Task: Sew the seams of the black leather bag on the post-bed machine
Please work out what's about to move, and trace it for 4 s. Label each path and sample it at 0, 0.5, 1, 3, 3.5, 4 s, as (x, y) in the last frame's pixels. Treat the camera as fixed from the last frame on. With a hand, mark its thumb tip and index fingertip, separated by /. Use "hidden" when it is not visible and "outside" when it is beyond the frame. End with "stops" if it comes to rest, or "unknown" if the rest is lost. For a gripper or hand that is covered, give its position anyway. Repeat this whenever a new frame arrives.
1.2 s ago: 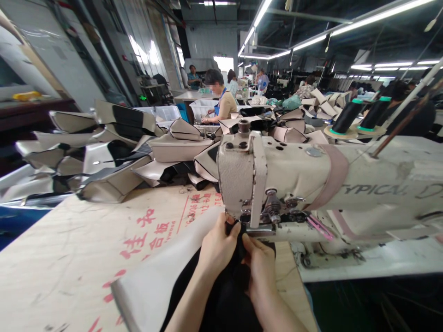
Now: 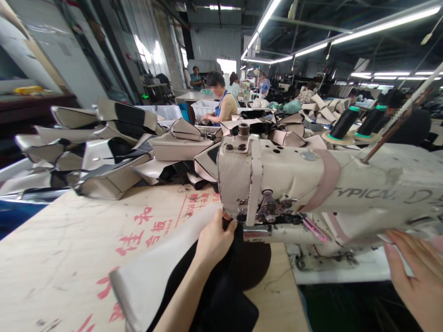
black and beige leather bag: (194, 281) (194, 286) (193, 293) (195, 281) (192, 295) (188, 311)
left hand: (233, 223)/(231, 221) (234, 223)/(231, 224) (235, 225)/(232, 218) (220, 216)/(219, 222) unknown
right hand: (386, 252)/(390, 233) (371, 263)/(375, 248) (391, 254)/(392, 235) unknown

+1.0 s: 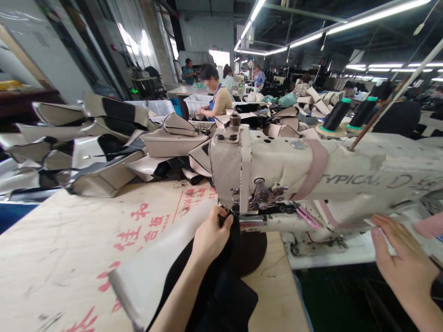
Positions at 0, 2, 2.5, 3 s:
black and beige leather bag: (190, 281) (192, 270) (189, 283) (186, 297)
left hand: (230, 217)/(227, 211) (215, 209)/(214, 214) unknown

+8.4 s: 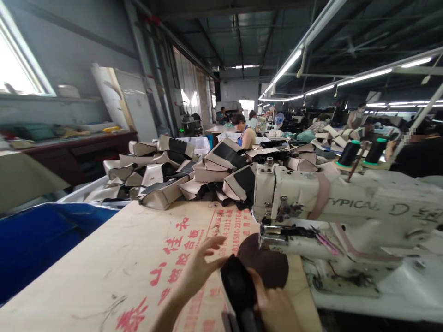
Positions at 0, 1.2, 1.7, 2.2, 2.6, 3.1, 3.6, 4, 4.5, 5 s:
black and beige leather bag: (240, 293) hidden (257, 271) (262, 275) (260, 284) (261, 280) (263, 287) (260, 291) stops

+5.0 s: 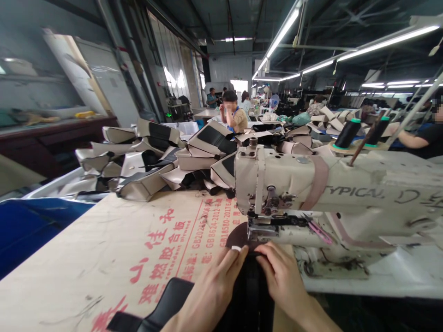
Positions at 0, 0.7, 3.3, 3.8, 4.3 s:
black and beige leather bag: (241, 300) (242, 286) (215, 251) (189, 262) (196, 249)
left hand: (232, 272)/(253, 249) (239, 256)/(251, 255) unknown
right hand: (262, 259)/(254, 256) (259, 256)/(250, 255) (250, 231)/(243, 232) stops

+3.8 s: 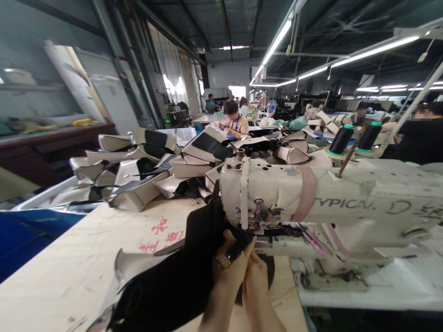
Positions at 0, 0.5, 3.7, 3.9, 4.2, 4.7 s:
black and beige leather bag: (176, 281) (185, 266) (224, 311) (228, 302) (236, 294) (237, 293)
left hand: (249, 238)/(240, 242) (235, 242)/(235, 238) unknown
right hand: (241, 249)/(237, 241) (243, 245)/(237, 243) (239, 297)/(235, 298) (243, 287)/(237, 287) (251, 272)/(244, 275) (252, 277)/(241, 266)

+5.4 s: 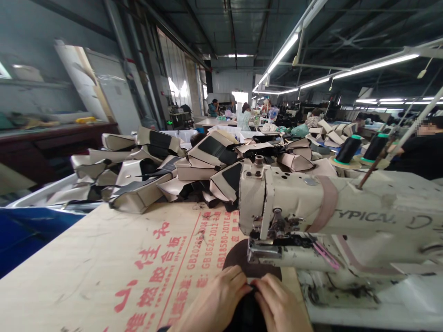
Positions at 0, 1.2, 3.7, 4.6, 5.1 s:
black and beige leather bag: (246, 312) (245, 317) (188, 285) (192, 281) (187, 280)
left hand: (248, 285)/(250, 295) (236, 307)/(246, 289) unknown
right hand: (261, 294)/(252, 291) (256, 289)/(257, 299) (255, 251)/(247, 261) stops

